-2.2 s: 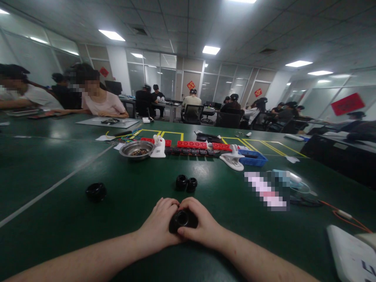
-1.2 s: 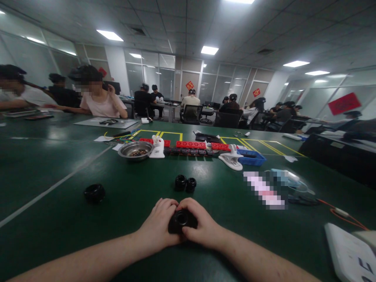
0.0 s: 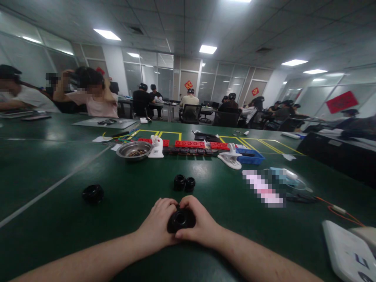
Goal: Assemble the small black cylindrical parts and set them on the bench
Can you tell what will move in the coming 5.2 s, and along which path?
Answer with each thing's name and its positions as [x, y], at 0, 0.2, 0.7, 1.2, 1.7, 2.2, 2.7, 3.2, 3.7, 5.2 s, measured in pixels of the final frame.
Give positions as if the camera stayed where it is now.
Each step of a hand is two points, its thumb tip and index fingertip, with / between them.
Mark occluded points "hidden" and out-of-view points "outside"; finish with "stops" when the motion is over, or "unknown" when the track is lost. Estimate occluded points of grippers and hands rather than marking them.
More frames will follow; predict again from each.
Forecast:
right hand: [176, 237]/[181, 209] [182, 230]/[177, 209] [180, 227]/[179, 212] [180, 228]/[177, 209] [181, 228]/[178, 207] [181, 226]/[180, 206] [179, 226]/[182, 208] [179, 229]/[181, 208] [179, 233]/[182, 212] [181, 233]/[178, 209]

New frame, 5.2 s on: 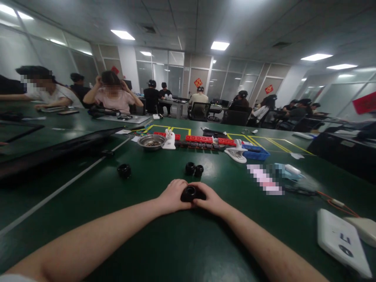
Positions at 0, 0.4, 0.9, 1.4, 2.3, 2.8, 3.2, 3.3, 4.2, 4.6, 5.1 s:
right hand: [192, 202]/[190, 186] [191, 202]/[190, 186] [190, 203]/[190, 181] [189, 202]/[190, 180] [187, 202]/[189, 180] [191, 198]/[192, 177] [192, 198]/[190, 181] stops

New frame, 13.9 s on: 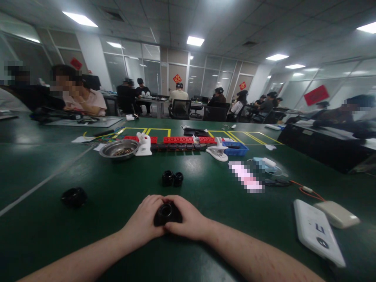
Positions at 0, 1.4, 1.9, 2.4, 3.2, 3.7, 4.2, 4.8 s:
left hand: [166, 226]/[168, 206] [169, 224]/[167, 210] [169, 224]/[167, 209] [171, 223]/[168, 208] [158, 229]/[165, 204] [161, 232]/[168, 210] [164, 226]/[167, 209] [163, 227]/[167, 209]

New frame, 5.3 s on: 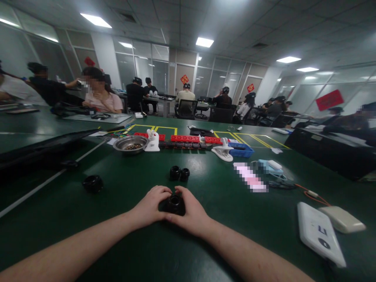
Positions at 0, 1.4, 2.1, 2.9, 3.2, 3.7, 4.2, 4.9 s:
right hand: [169, 216]/[175, 190] [173, 214]/[173, 194] [174, 211]/[175, 195] [175, 211]/[173, 194] [173, 212]/[175, 196] stops

